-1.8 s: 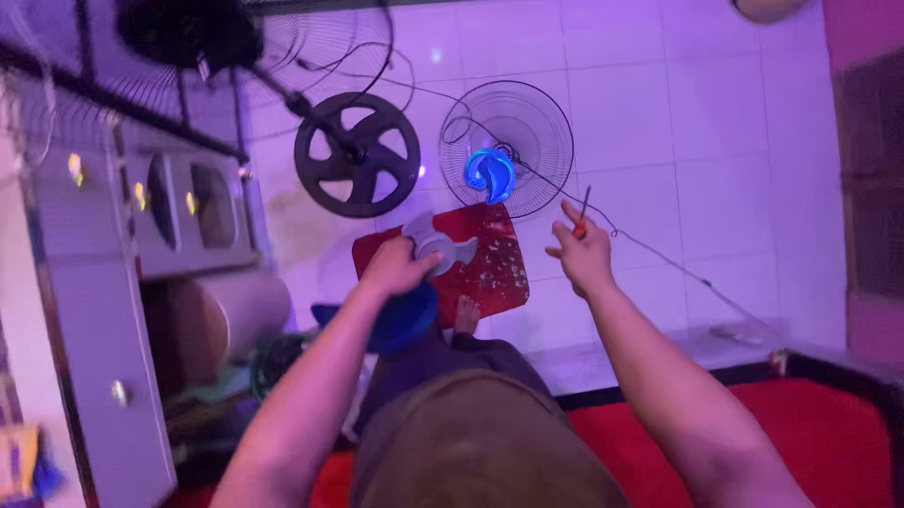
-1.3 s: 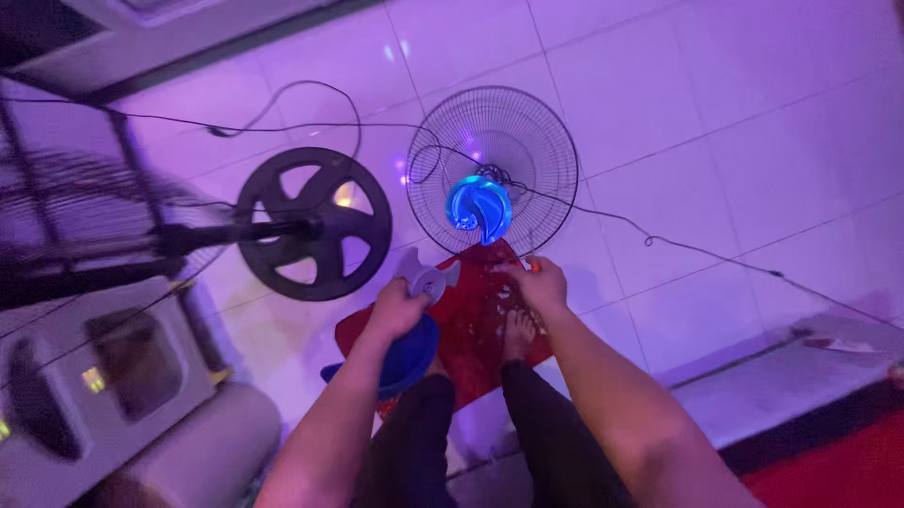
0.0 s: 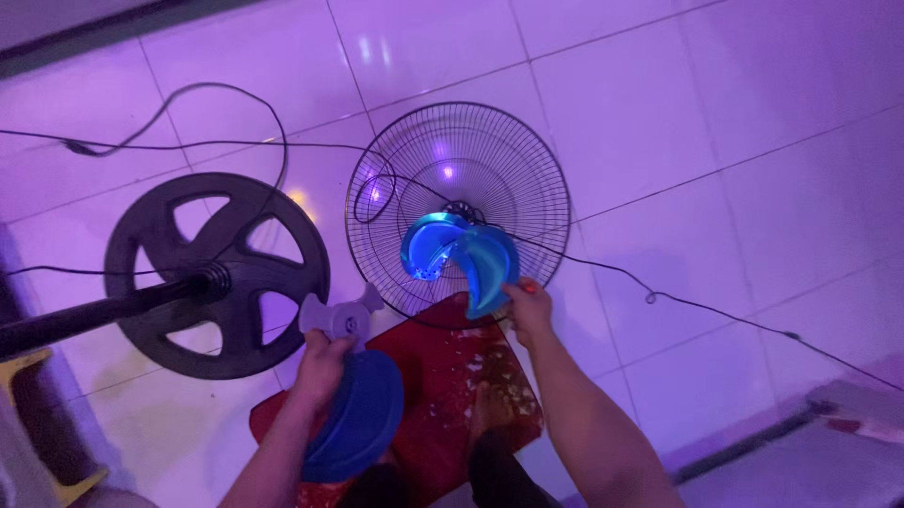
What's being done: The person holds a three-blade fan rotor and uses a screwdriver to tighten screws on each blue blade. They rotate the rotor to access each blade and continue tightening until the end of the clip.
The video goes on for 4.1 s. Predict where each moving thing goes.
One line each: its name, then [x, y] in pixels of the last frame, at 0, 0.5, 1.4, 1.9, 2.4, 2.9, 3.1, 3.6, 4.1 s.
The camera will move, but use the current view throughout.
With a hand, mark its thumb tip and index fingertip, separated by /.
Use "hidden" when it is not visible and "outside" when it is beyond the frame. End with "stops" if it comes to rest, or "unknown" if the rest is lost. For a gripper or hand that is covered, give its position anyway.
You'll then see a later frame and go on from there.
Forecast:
grey rotor hub with one blue blade: [347, 325] [454, 362] outside outside outside outside outside outside outside
blue crescent fan blade: [487, 265] [632, 296] outside outside hidden outside outside hidden hidden
orange-handled screwdriver: hidden [778, 241] outside hidden hidden outside outside outside hidden
left hand: [349, 333]/[335, 330] [445, 382]/[425, 337] outside outside outside outside unknown
right hand: [505, 288]/[514, 284] [712, 264]/[702, 248] outside unknown

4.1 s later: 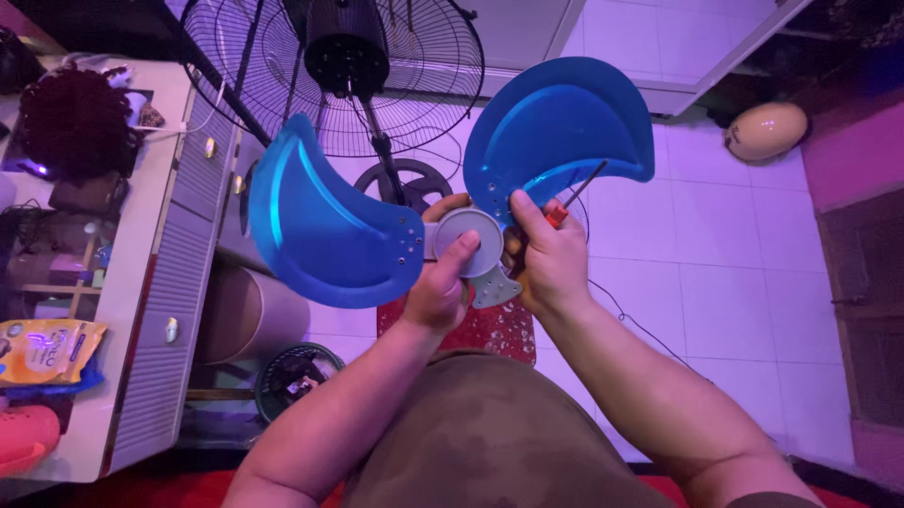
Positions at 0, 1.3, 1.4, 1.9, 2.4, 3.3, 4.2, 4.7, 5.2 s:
grey rotor hub with one blue blade: [469, 243] [442, 246] [441, 246] [440, 253] [466, 250] [487, 260] [397, 264] [484, 270] [512, 288]
blue crescent fan blade: [555, 130] [531, 127] [531, 125] [524, 124] [537, 111] [488, 100] [424, 117] [487, 108] [513, 127]
orange-handled screwdriver: [558, 213] [541, 197] [542, 196] [542, 196] [559, 187] [536, 158] [479, 170] [555, 158] [580, 176]
left hand: [471, 234]/[465, 199] [445, 235]/[436, 203] [443, 238]/[437, 204] [442, 243]/[435, 203] [468, 253]/[454, 195] [410, 264]/[413, 240] [394, 223]/[401, 241] [462, 266]/[486, 229] [503, 253]/[510, 241]
right hand: [518, 196]/[518, 209] [489, 192]/[503, 203] [492, 190]/[502, 200] [489, 194]/[499, 207] [506, 189]/[516, 194] [486, 192]/[476, 170] [431, 180]/[438, 181] [507, 178]/[515, 175] [529, 195]/[554, 199]

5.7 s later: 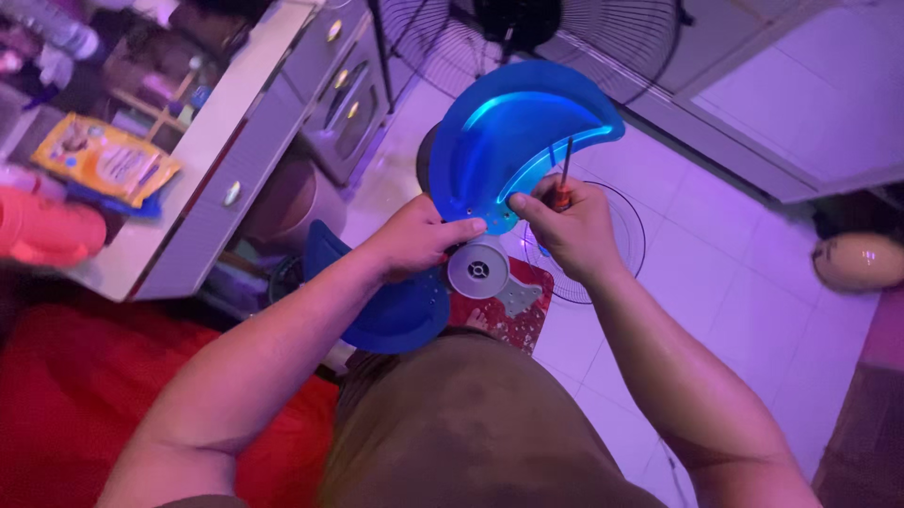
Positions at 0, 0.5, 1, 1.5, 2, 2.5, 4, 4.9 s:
grey rotor hub with one blue blade: [477, 270] [347, 232] [255, 226] [241, 226] [234, 224] [273, 164] [427, 220] [533, 194]
blue crescent fan blade: [511, 138] [293, 137] [197, 163] [177, 183] [168, 180] [219, 88] [578, 100] [570, 88]
orange-handled screwdriver: [561, 193] [417, 133] [275, 68] [207, 44] [210, 47] [303, 58] [588, 178] [582, 165]
left hand: [480, 225]/[490, 220] [324, 203]/[334, 204] [229, 206]/[235, 203] [214, 213]/[222, 213] [206, 210]/[217, 210] [249, 141]/[258, 138] [551, 166]/[548, 161] [544, 160]/[537, 157]
right hand: [517, 199]/[531, 209] [384, 143]/[387, 139] [251, 80]/[258, 70] [207, 48]/[208, 48] [210, 49]/[212, 49] [273, 76]/[275, 75] [564, 159]/[570, 159] [557, 150]/[570, 150]

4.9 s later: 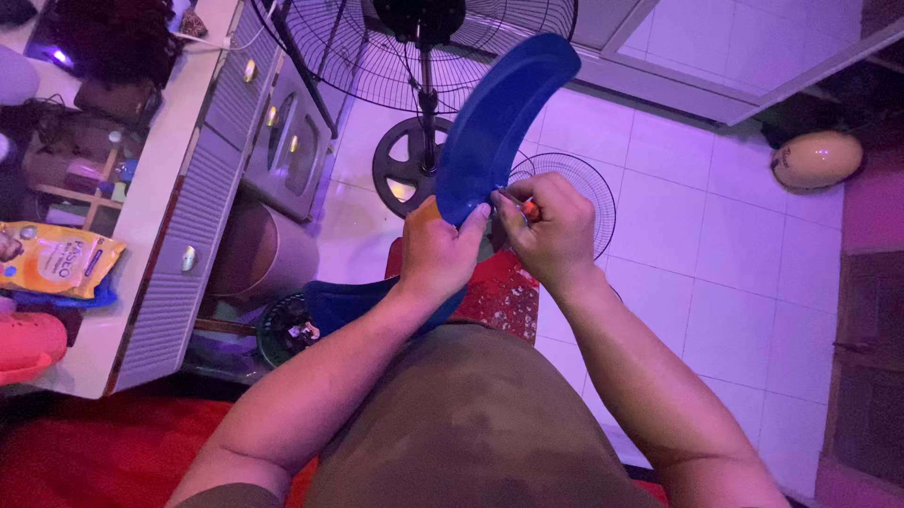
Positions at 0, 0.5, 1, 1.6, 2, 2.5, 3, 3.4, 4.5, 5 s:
grey rotor hub with one blue blade: [483, 248] [481, 249] [473, 247] [463, 229] [464, 233] [466, 235] [469, 231] [468, 228] [465, 243] [465, 248]
blue crescent fan blade: [494, 124] [487, 119] [470, 117] [437, 106] [442, 113] [451, 118] [463, 122] [477, 125] [474, 149] [480, 162]
orange-handled screwdriver: [528, 209] [518, 211] [507, 201] [522, 220] [525, 217] [524, 217] [526, 219] [523, 219] [515, 226] [513, 233]
small metal screw: [494, 193] [489, 199] [476, 189] [467, 182] [471, 185] [470, 184] [472, 185] hidden hidden hidden
left hand: [485, 210]/[478, 206] [481, 207]/[474, 208] [471, 203]/[464, 205] [452, 195]/[449, 197] [452, 201]/[449, 200] [457, 201]/[452, 200] [460, 202]/[457, 195] [462, 204]/[454, 203] [460, 218]/[454, 215] [460, 224]/[453, 221]
right hand: [496, 198]/[511, 196] [498, 194]/[503, 190] [482, 187]/[492, 188] [543, 244]/[541, 214] [545, 240]/[542, 224] [544, 242]/[540, 223] [546, 242]/[539, 224] [551, 248]/[532, 226] [522, 243]/[535, 239] [525, 232]/[519, 247]

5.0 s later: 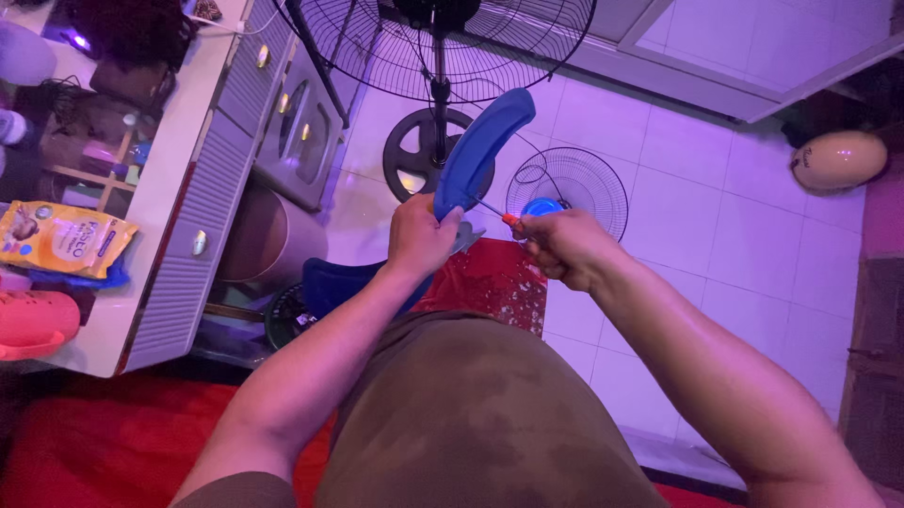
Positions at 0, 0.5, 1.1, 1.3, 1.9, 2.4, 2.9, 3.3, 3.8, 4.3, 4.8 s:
blue crescent fan blade: [477, 148] [474, 140] [479, 144] [478, 146] [483, 139] [471, 135] [481, 141] [472, 140] [481, 143] [464, 133] [479, 143]
right hand: [523, 219]/[517, 234] [513, 226]/[516, 217] [521, 222]/[521, 235] [520, 232]/[529, 208] [519, 222]/[528, 222] [528, 226]/[535, 215] [518, 216]/[533, 224] [519, 231]/[529, 216] [518, 213]/[527, 227] [519, 227]/[528, 221] [510, 216]/[524, 219]

